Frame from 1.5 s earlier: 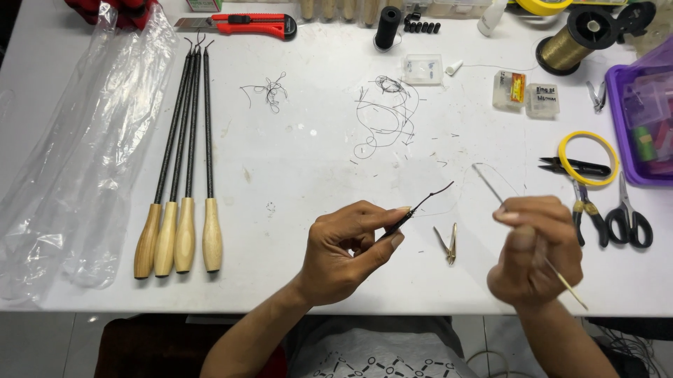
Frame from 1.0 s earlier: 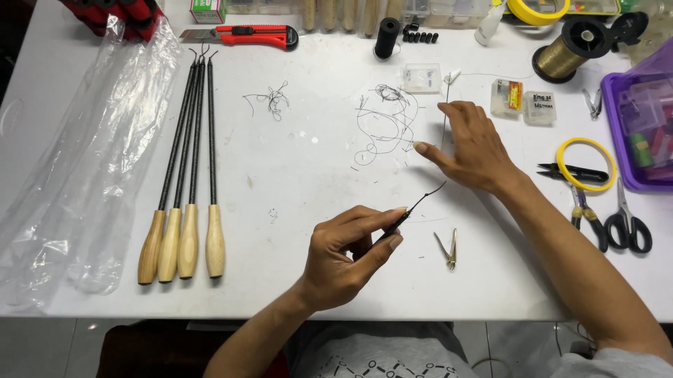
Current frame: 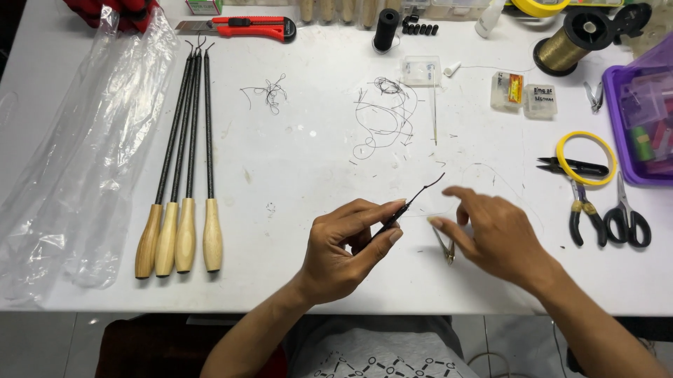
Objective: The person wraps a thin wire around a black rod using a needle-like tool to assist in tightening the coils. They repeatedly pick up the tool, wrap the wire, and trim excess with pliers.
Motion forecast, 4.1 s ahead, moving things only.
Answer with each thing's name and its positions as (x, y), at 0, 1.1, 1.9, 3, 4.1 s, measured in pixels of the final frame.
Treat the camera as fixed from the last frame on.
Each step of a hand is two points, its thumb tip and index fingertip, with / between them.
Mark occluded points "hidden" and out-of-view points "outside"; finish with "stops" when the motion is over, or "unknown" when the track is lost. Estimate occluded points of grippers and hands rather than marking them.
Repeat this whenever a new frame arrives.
black rod with cord tip: (388, 224) (390, 236) (386, 232) (385, 234) (415, 216)
gold nail clipper: (447, 247) (506, 225) (432, 204) (431, 210) (451, 263)
thin wire strand: (486, 168) (479, 173) hidden hidden (507, 185)
left hand: (394, 233)/(400, 203) (401, 230)/(397, 202) (398, 232)/(402, 206) (397, 232)/(404, 208) (417, 226)/(417, 179)
right hand: (435, 220)/(446, 193) (512, 248)/(511, 244) (450, 230)/(430, 186) (453, 231)/(432, 195) (438, 247)/(448, 225)

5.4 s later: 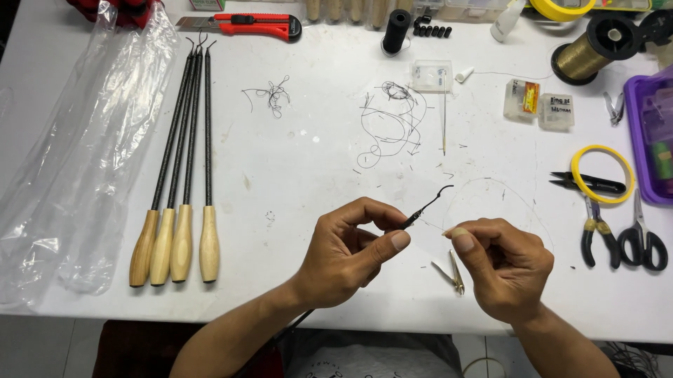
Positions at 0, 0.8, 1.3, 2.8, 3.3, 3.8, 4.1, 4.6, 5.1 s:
black rod with cord tip: (405, 225) (402, 224) (406, 230) (408, 235) (406, 232) (407, 235) stops
left hand: (404, 237)/(403, 228) (397, 235)/(401, 229) (395, 237)/(408, 237) (403, 246)/(406, 245) (395, 235)/(415, 243) (404, 249)/(399, 244) (404, 248)/(397, 243) (403, 249)/(399, 244) (400, 245)/(409, 250)
right hand: (461, 235)/(454, 236) (469, 239)/(462, 239) (467, 238)/(459, 237) (462, 248)/(457, 248) (463, 243)/(457, 243) (462, 243)/(455, 246) (445, 259)/(442, 257) (466, 250)/(462, 246) (460, 248)/(457, 246)

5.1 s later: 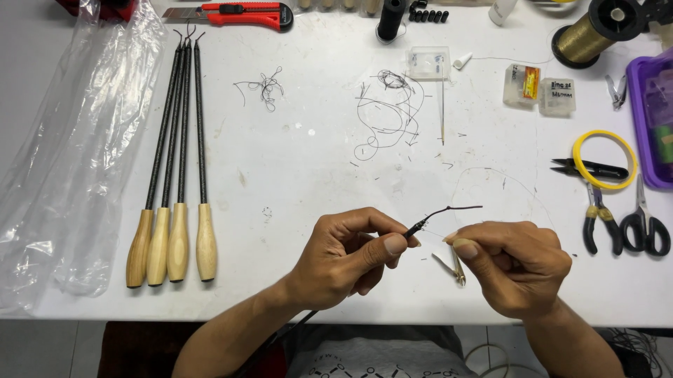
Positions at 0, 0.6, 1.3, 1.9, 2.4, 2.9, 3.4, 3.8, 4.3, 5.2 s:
black rod with cord tip: (407, 234) (407, 237) (411, 238) (409, 241) (398, 238) (390, 230) stops
needle-like tool: (443, 108) (443, 108) (443, 108) (443, 108) (443, 108) (443, 108) (442, 100) (487, 62) (473, 68) (469, 69)
thin wire strand: (478, 167) (480, 167) (481, 168) (484, 175) (480, 179) (463, 182) (457, 179) (459, 175) (456, 172) (454, 173)
left hand: (399, 240)/(408, 246) (406, 252)/(399, 245) (402, 244)/(418, 250) (420, 253)/(418, 248) (420, 245)/(423, 245) (406, 240)/(410, 233) (405, 239)/(408, 232) (408, 238)/(409, 238) stops
right hand: (461, 242)/(457, 240) (456, 245)/(452, 238) (455, 244)/(449, 240) (450, 248)/(444, 246) (441, 246)/(435, 247) (444, 110)/(450, 102) (459, 90)/(444, 81) (483, 53)/(466, 46) (463, 60)/(450, 63) (457, 62)/(446, 61)

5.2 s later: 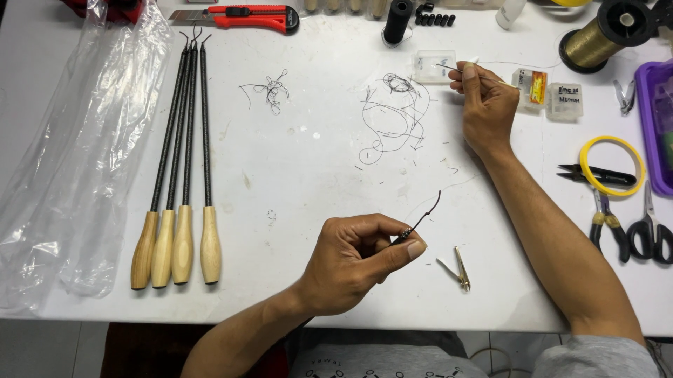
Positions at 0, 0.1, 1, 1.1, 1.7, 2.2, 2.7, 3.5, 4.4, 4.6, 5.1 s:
needle-like tool: (481, 76) (481, 76) (489, 75) (507, 80) (496, 318) (486, 314) (488, 321) (506, 160) (450, 96) (447, 123) (447, 123)
thin wire strand: (466, 182) (466, 182) (468, 184) (469, 185) (491, 197) (490, 196) (490, 197) (473, 194) hidden hidden (490, 197)
right hand: (467, 67)/(455, 66) (466, 67)/(456, 65) (477, 64)/(465, 62) (494, 66)/(478, 64) (482, 299)/(466, 277) (474, 294)/(462, 271) (476, 302)/(465, 276) (497, 156)/(502, 126) (462, 129)/(440, 97) (466, 134)/(443, 99) (437, 246)/(417, 232)

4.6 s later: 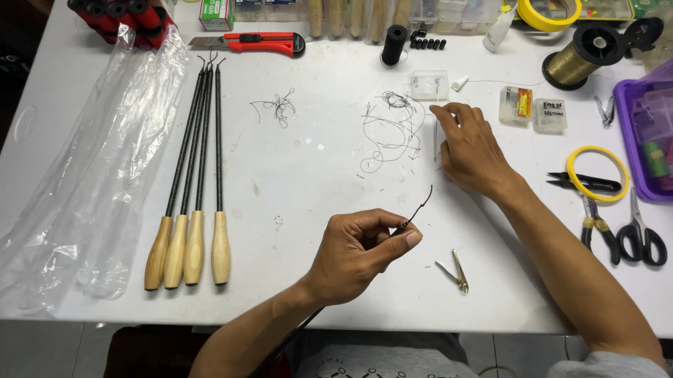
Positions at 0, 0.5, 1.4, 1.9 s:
left hand: (413, 240)/(416, 234) (413, 238)/(416, 230) (399, 225)/(411, 201) (407, 230)/(410, 199)
right hand: (458, 142)/(435, 112) (431, 239)/(413, 228) (435, 231)/(426, 236) (437, 230)/(423, 224)

